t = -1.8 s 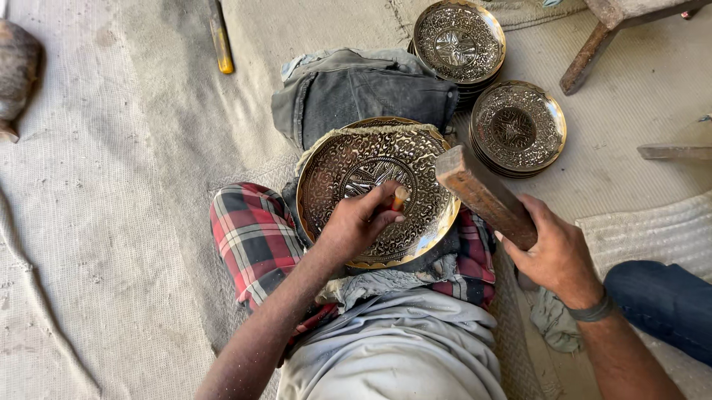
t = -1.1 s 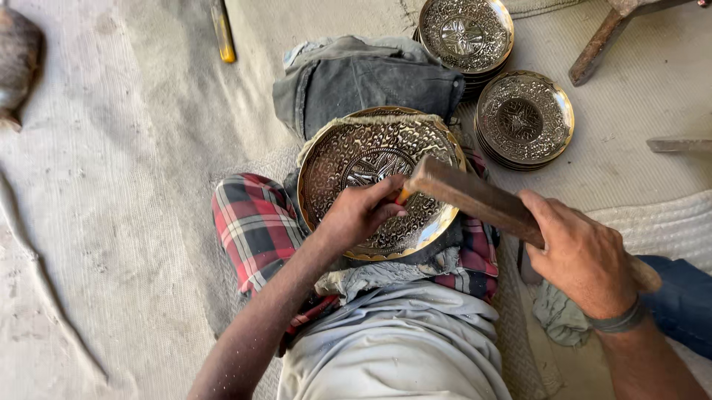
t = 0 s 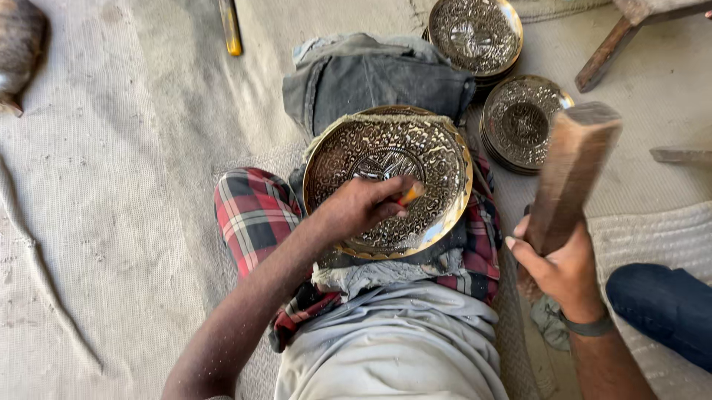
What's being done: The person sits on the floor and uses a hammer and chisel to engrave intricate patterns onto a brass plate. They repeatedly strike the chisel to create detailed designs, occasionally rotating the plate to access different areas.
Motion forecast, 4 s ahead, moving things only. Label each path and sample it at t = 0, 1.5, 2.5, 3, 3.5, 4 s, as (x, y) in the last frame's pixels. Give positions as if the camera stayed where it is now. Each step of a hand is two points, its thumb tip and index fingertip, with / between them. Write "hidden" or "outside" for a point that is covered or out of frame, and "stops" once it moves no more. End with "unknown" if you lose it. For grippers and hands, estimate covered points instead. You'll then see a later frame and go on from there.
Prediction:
wooden mallet stick: (562, 200) (550, 228) (481, 244) (498, 204) (487, 131) (527, 211)
small orange-handled chisel: (409, 194) (406, 206) (402, 210) (375, 153) (387, 198) (421, 194)
left hand: (404, 220)/(412, 190) (396, 225)/(415, 198) (393, 226)/(413, 199) (367, 172)/(374, 140) (390, 218)/(387, 187) (419, 217)/(425, 184)
right hand: (511, 238)/(528, 227) (498, 261)/(514, 250) (486, 272)/(502, 237) (464, 245)/(488, 217) (474, 171)/(497, 127) (517, 235)/(538, 204)

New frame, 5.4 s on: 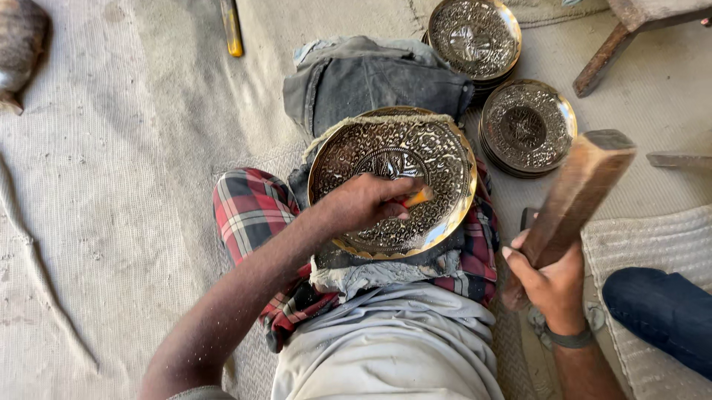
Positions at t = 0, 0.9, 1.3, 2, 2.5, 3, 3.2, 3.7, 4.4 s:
wooden mallet stick: (562, 217) (527, 227) (480, 240) (516, 235) (517, 235) (505, 258) stops
small orange-handled chisel: (415, 199) (410, 204) (407, 208) (406, 207) (250, 32) (240, 161) (246, 159) (256, 153) (257, 157)
braided rope: (384, 119) (384, 119) (384, 119) (384, 119) (384, 119) (384, 119) (380, 127) (389, 140) (343, 100)
left hand: (409, 219)/(424, 188) (401, 221)/(424, 193) (402, 226)/(423, 194) (395, 224)/(419, 196) (264, 63)/(237, 26) (255, 171)/(236, 160) (262, 170)/(244, 160) (270, 162)/(256, 149) (270, 169)/(256, 156)
right hand: (507, 252)/(524, 234) (497, 261)/(511, 242) (492, 264)/(508, 237) (491, 259)/(511, 239) (504, 248)/(525, 226) (480, 185)/(481, 164) (478, 160)/(473, 156) (483, 136)/(482, 130) (412, 152)/(409, 122)

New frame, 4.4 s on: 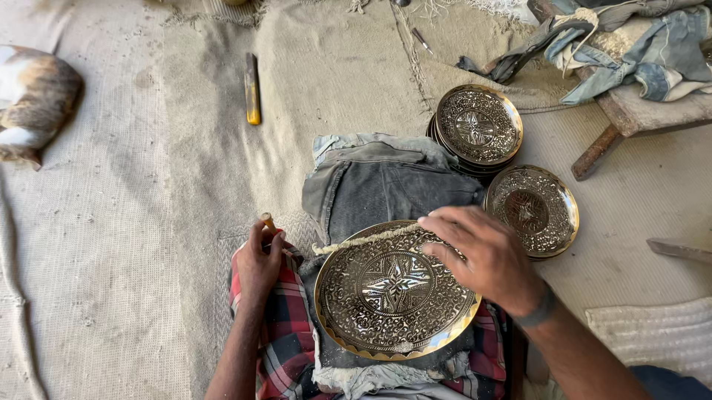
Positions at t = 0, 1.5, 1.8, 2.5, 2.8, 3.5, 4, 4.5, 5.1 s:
engraved brass plate: (397, 289) (439, 373) (563, 189) (494, 157) (505, 133) (481, 107) (489, 127) (489, 129) (488, 134)
engraved brass plate: (478, 124) (478, 124) (478, 124) (487, 95) (478, 104) hidden hidden (486, 133) hidden
braided rope: (378, 236) (412, 208) stops
right hand: (430, 251)/(429, 224) (521, 365)/(517, 352) (593, 238)/(603, 229) (502, 186)/(504, 180) (506, 164)/(502, 165) (474, 178)/(470, 167) (482, 176)/(475, 163) (470, 171)/(461, 157) (539, 229)/(561, 212)

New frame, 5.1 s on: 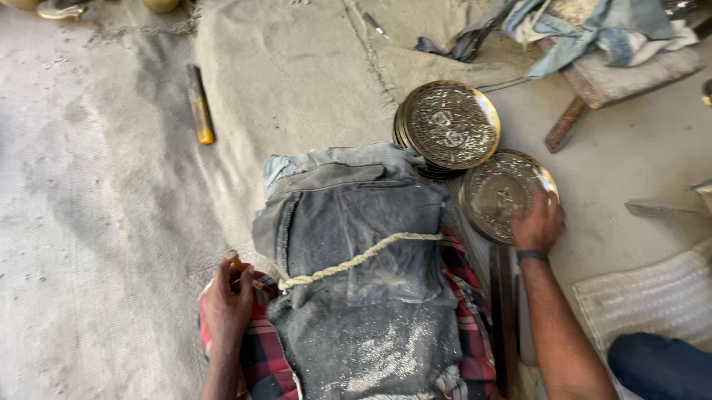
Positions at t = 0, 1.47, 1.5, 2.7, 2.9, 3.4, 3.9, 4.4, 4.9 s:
small orange-handled chisel: (235, 262) (220, 263) (220, 262) (202, 296) (235, 303) (291, 289) (295, 293) (278, 296) (285, 259)
engraved brass plate with dark center: (508, 197) (454, 246) (432, 258) (368, 290) (368, 290) (379, 301) (383, 311) (381, 334) (379, 372)
braided rope: (364, 256) (364, 256) (364, 256) (364, 256) (364, 256) (364, 256) (364, 256) (364, 256) (397, 199)
pale gray-green rag: outside outside outside outside (581, 375) outside (420, 363) (515, 349) outside
left hand: (248, 272)/(232, 260) (235, 270)/(217, 259) (234, 270)/(216, 259) (214, 304)/(210, 292) (254, 310)/(251, 297) (310, 293)/(294, 293) (312, 290)/(298, 290) (296, 296)/(288, 294) (294, 272)/(286, 249)
right hand: (517, 208)/(536, 188) (518, 259)/(522, 242) (496, 262)/(498, 244) (569, 373)/(576, 362) (604, 353)/(617, 334) (373, 271)/(377, 254) (418, 284)/(412, 271) (526, 343)/(519, 319) (460, 231)/(459, 204)

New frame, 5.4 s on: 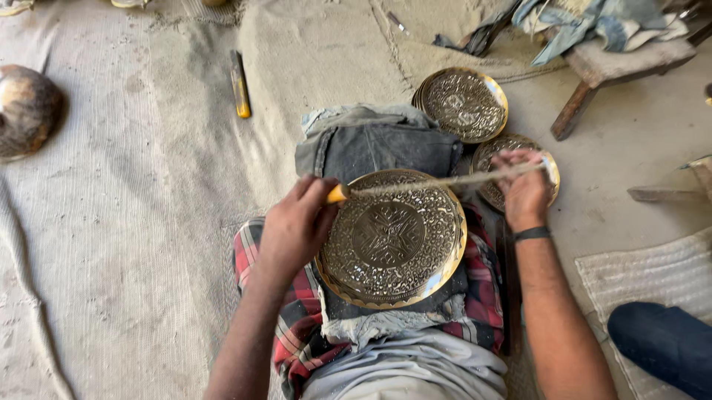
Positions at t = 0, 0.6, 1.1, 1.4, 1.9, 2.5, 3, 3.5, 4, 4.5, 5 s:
wooden mallet stick: (511, 287) (511, 287) (511, 287) (511, 287) (511, 287) (508, 264) (541, 221) (461, 178) (447, 153) (462, 174) (472, 180)
small orange-handled chisel: (335, 194) (331, 181) (328, 190) (330, 198) (317, 199) (369, 188) (382, 191) (389, 187) (389, 186) (392, 189) (393, 192)
braided rope: (428, 183) (398, 194) (395, 204) (392, 208) (373, 186) (373, 171) stops
left hand: (336, 206)/(331, 187) (340, 198)/(326, 187) (340, 202)/(328, 188) (340, 207)/(331, 186) (317, 204)/(312, 185) (386, 211)/(373, 181) (397, 206)/(380, 175) (397, 208)/(385, 176) (398, 203)/(386, 174) (400, 205)/(389, 181) (398, 205)/(388, 172)
right hand: (544, 157)/(522, 158) (465, 197)/(451, 199) (491, 263)/(494, 259) (481, 258)/(482, 237) (442, 210)/(434, 191) (503, 300)/(524, 289) (521, 276)/(537, 243) (487, 229)/(504, 174) (498, 195)/(497, 142) (502, 202)/(488, 150) (504, 196)/(499, 151)

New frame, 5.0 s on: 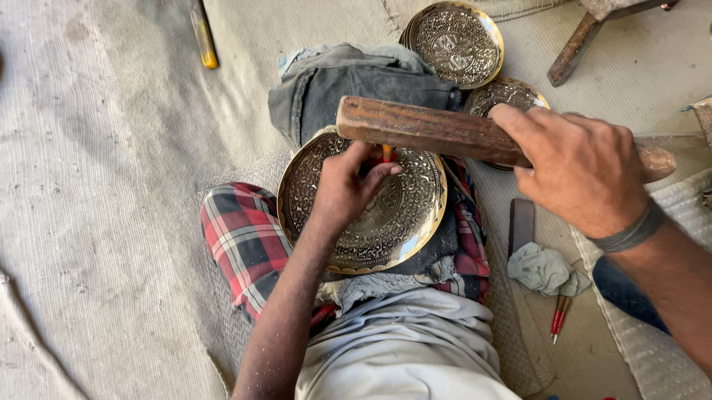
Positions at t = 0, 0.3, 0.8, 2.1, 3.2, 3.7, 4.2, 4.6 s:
wooden mallet stick: (489, 139) (493, 138) (517, 104) (530, 73) (524, 82) (486, 128) (522, 88) (474, 117)
left hand: (392, 168)/(382, 131) (391, 168)/(383, 129) (393, 173)/(384, 141) (391, 178)/(382, 134) (394, 179)/(389, 140) (391, 179)/(389, 139) (391, 182)/(382, 144) (391, 184)/(384, 145)
right hand: (508, 158)/(507, 106) (510, 158)/(508, 105) (505, 160)/(510, 119) (518, 156)/(521, 110) (527, 160)/(532, 111) (527, 154)/(533, 123) (524, 128)/(546, 79) (514, 150)/(515, 110)

